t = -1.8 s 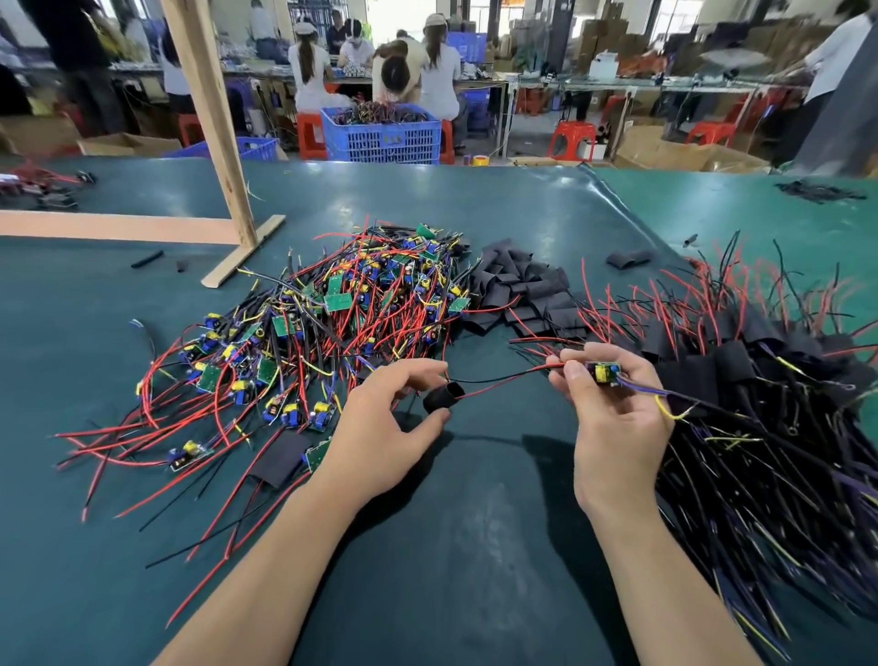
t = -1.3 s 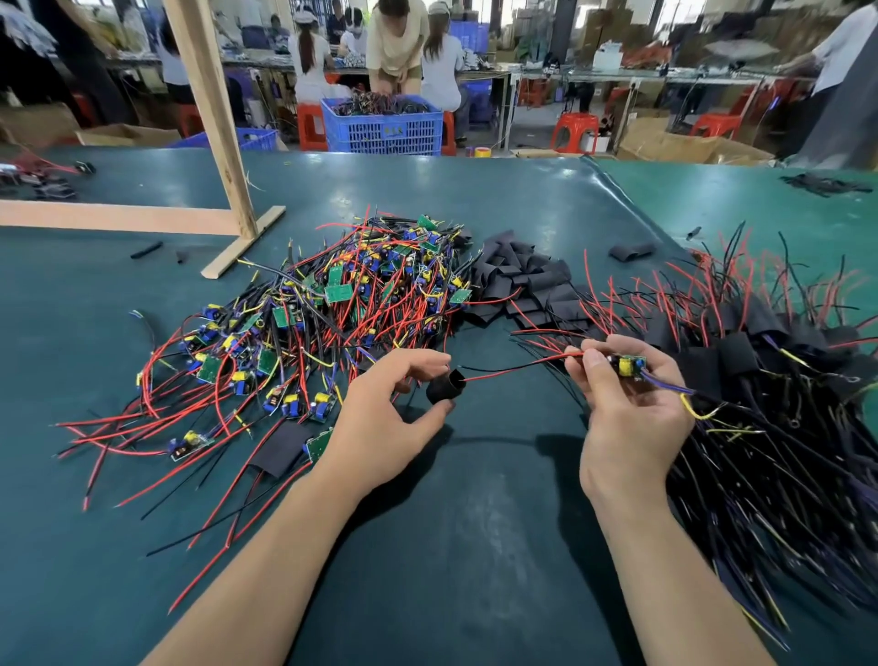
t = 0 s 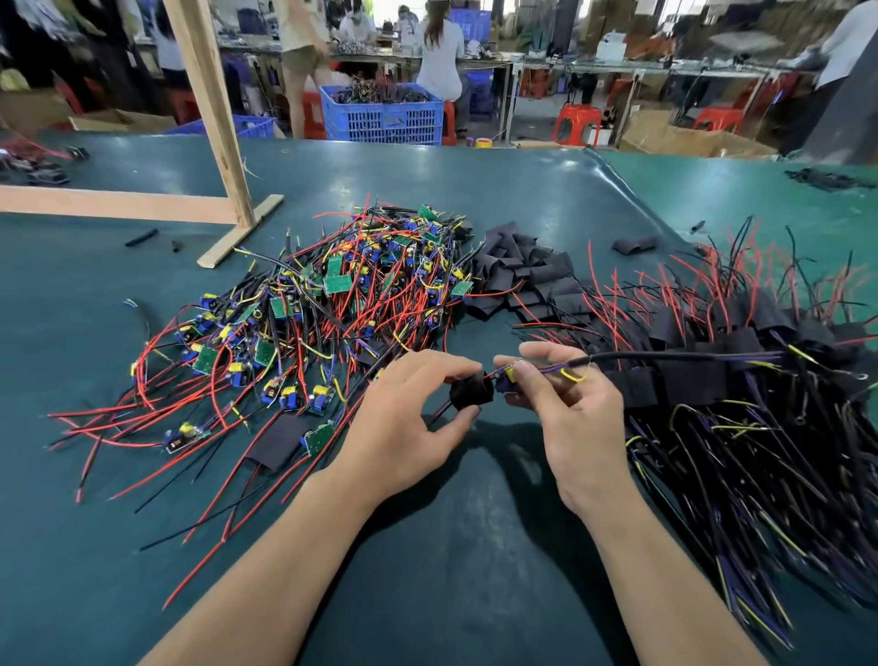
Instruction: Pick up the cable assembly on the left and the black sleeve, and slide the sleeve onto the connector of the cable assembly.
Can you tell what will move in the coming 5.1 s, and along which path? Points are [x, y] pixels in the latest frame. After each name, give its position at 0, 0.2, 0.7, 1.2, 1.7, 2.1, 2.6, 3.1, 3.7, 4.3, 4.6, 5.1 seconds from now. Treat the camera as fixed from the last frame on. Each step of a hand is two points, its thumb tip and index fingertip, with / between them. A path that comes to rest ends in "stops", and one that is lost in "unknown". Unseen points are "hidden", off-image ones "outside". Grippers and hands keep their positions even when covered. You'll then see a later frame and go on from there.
black sleeve: [471, 391] [470, 394] [470, 393] [469, 387] [476, 382] [478, 385] [482, 378] [483, 390] [480, 395] [486, 381] [482, 385] [484, 378]
left hand: [471, 406]/[474, 368] [472, 407]/[476, 368] [469, 407]/[474, 368] [468, 397]/[471, 369] [473, 397]/[472, 363] [475, 404]/[460, 374] [473, 395]/[464, 363] [477, 415]/[466, 374] [475, 417]/[475, 373] [473, 399]/[473, 362] [471, 400]/[475, 366] [458, 389]/[468, 357]
right hand: [516, 365]/[520, 352] [510, 370]/[515, 361] [508, 371]/[516, 373] [501, 374]/[514, 378] [508, 374]/[514, 372] [510, 375]/[515, 374] [516, 373]/[519, 374] [517, 372]/[523, 375] [501, 374]/[502, 384] [505, 369]/[499, 377] [496, 381]/[497, 376] [484, 384]/[489, 415]

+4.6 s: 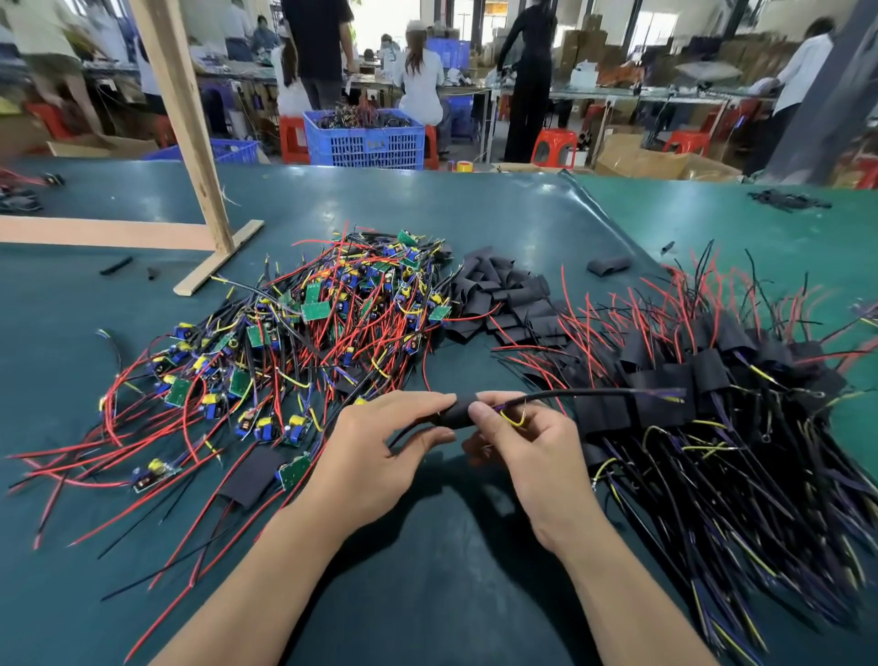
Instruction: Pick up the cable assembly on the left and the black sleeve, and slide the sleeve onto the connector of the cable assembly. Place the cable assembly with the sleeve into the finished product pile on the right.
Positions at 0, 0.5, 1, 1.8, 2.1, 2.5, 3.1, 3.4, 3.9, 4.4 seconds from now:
cable assembly with circuit board: [472, 408] [472, 408] [529, 373] hidden hidden hidden hidden hidden hidden hidden
black sleeve: [457, 412] [458, 405] [517, 367] hidden hidden hidden hidden hidden hidden hidden
cable assembly with circuit board: hidden hidden hidden hidden hidden hidden [315, 404] [275, 330] [421, 351] [557, 370]
left hand: [445, 428]/[449, 394] [433, 416]/[442, 384] [406, 399]/[418, 380] [416, 404]/[427, 384] [412, 402]/[421, 385] [339, 378]/[330, 370] [294, 410]/[313, 394] [257, 266]/[279, 244] [493, 434]/[536, 436] [450, 388]/[467, 381]
right hand: [471, 408]/[472, 402] [459, 411]/[463, 443] [516, 374]/[504, 403] [589, 357]/[578, 353] [556, 373]/[542, 370] [507, 390]/[501, 387] [509, 391]/[501, 390] [508, 391]/[500, 391] [465, 435]/[454, 425] [544, 375]/[555, 355]

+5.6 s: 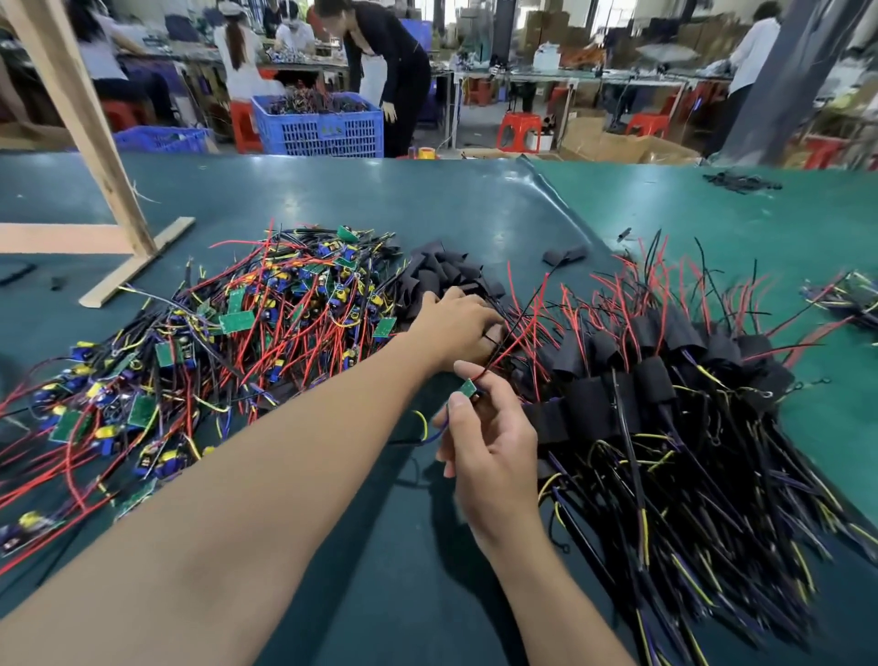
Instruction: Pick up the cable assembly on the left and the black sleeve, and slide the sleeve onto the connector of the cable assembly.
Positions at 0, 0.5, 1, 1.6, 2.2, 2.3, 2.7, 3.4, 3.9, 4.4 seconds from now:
cable assembly with circuit board: [469, 390] [478, 399] [502, 406] [464, 441] [412, 433] [423, 425] [457, 387] [512, 377] [542, 380] [528, 390]
black sleeve: hidden [485, 313] [385, 265] [298, 397] [317, 412] [319, 414] [327, 419] [336, 430] [341, 436] [344, 437]
left hand: [495, 329]/[496, 325] [490, 323]/[485, 292] [391, 278]/[369, 246] [306, 414]/[292, 374] [331, 426]/[314, 384] [331, 428]/[319, 385] [338, 435]/[330, 389] [341, 449]/[345, 400] [342, 454]/[349, 408] [347, 456]/[349, 403]
right hand: [452, 397]/[449, 367] [455, 392]/[447, 368] [472, 378]/[484, 390] [456, 389]/[439, 392] [401, 434]/[394, 399] [410, 425]/[405, 385] [439, 416]/[442, 372] [513, 363]/[516, 363] [516, 363]/[529, 361] [512, 373]/[511, 375]

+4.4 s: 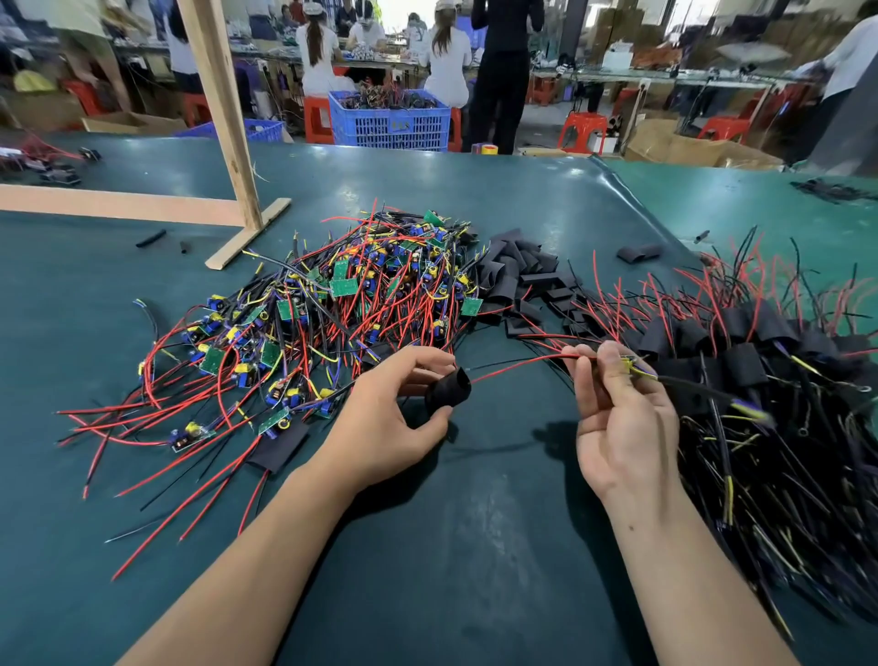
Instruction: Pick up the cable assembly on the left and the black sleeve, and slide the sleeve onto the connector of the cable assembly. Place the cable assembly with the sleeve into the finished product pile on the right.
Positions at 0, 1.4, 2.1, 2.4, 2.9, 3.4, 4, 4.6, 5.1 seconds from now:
cable assembly with circuit board: [620, 364] [521, 371] [515, 373] [507, 365] [517, 367] [523, 361] [733, 331] stops
black sleeve: [447, 390] [469, 382] [485, 379] [484, 371] [492, 371] [501, 363] [729, 321] stops
left hand: [444, 409]/[453, 361] [466, 404]/[478, 354] [483, 397]/[487, 344] [481, 390]/[482, 344] [491, 394]/[494, 345] [483, 391]/[468, 340] [465, 374]/[458, 347] [415, 371]/[401, 347] [385, 366]/[380, 364]
right hand: [603, 348]/[605, 349] [528, 370]/[514, 359] [521, 387]/[522, 367] [527, 364]/[505, 350] [536, 356]/[524, 367] [534, 366]/[534, 347] [702, 319]/[678, 325] [490, 371]/[484, 395] [501, 374]/[491, 400]

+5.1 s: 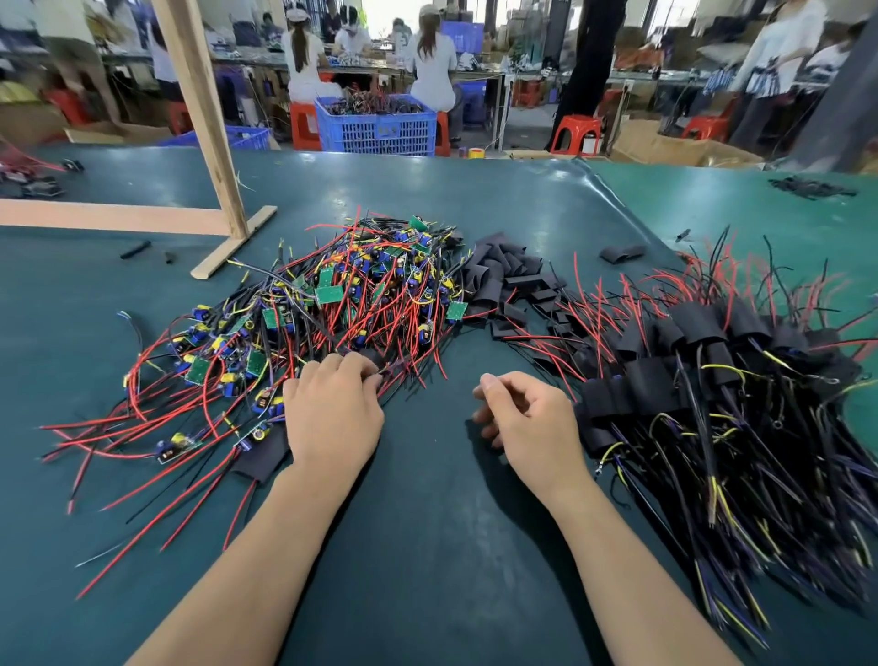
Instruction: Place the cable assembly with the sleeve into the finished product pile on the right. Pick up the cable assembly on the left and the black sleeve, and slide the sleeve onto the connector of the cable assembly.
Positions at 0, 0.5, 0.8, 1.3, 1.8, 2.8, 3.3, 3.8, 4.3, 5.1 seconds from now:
cable assembly with circuit board: [255, 435] [424, 380] [514, 353] [437, 345] [463, 367] [480, 374] [542, 348] [563, 336] [559, 341] [587, 344]
left hand: [371, 372]/[365, 370] [541, 379]/[560, 375] [510, 395]/[501, 405] [439, 350]/[456, 353] [466, 367]/[472, 378] [483, 383]/[463, 390] [483, 377]/[500, 374] [500, 291]/[484, 279] [490, 307]/[478, 304] [441, 343]/[426, 313]
right hand: [484, 377]/[475, 403] [506, 433]/[497, 416] [536, 356]/[526, 352] [483, 379]/[480, 359] [458, 411]/[450, 415] [491, 377]/[473, 358] [535, 359]/[538, 340] [553, 352]/[559, 334] [549, 354]/[551, 340] [587, 355]/[594, 342]

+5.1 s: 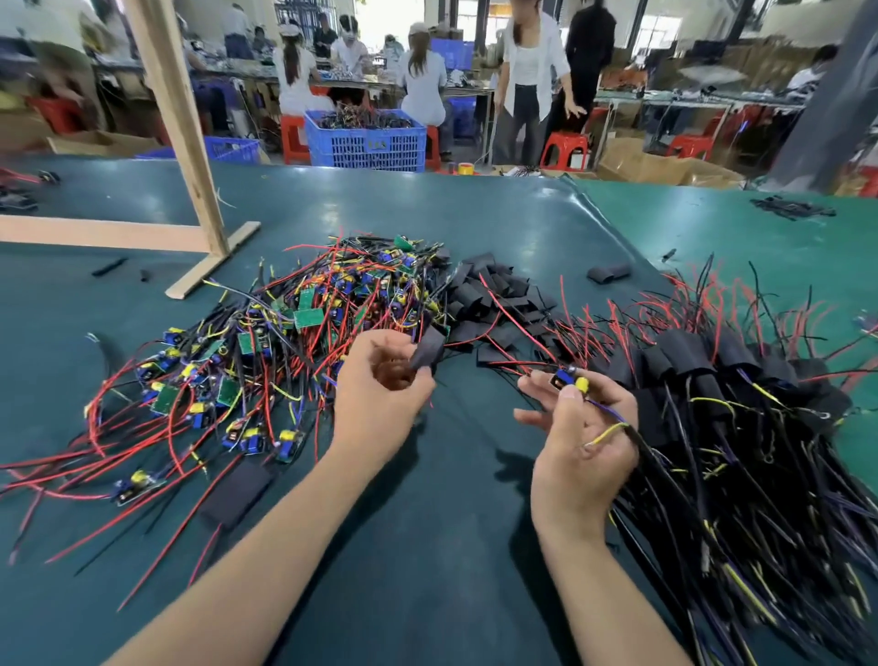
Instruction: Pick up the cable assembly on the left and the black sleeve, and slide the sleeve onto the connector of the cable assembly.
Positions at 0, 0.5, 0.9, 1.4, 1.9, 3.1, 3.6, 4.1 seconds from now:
cable assembly with circuit board: [572, 383] [549, 400] [559, 402] [553, 408] [545, 414] [531, 431] [531, 434] [532, 439]
black sleeve: [428, 347] [416, 445] [381, 390] [374, 389] [371, 388] [377, 396] stops
left hand: [424, 371]/[408, 341] [423, 454]/[423, 422] [384, 413]/[378, 368] [382, 410]/[365, 366] [384, 409]/[364, 367] [393, 413]/[370, 378] stops
right hand: [573, 388]/[581, 375] [549, 411]/[548, 386] [556, 406]/[556, 389] [551, 412]/[550, 393] [540, 418]/[539, 402] [507, 401]/[502, 409] unknown

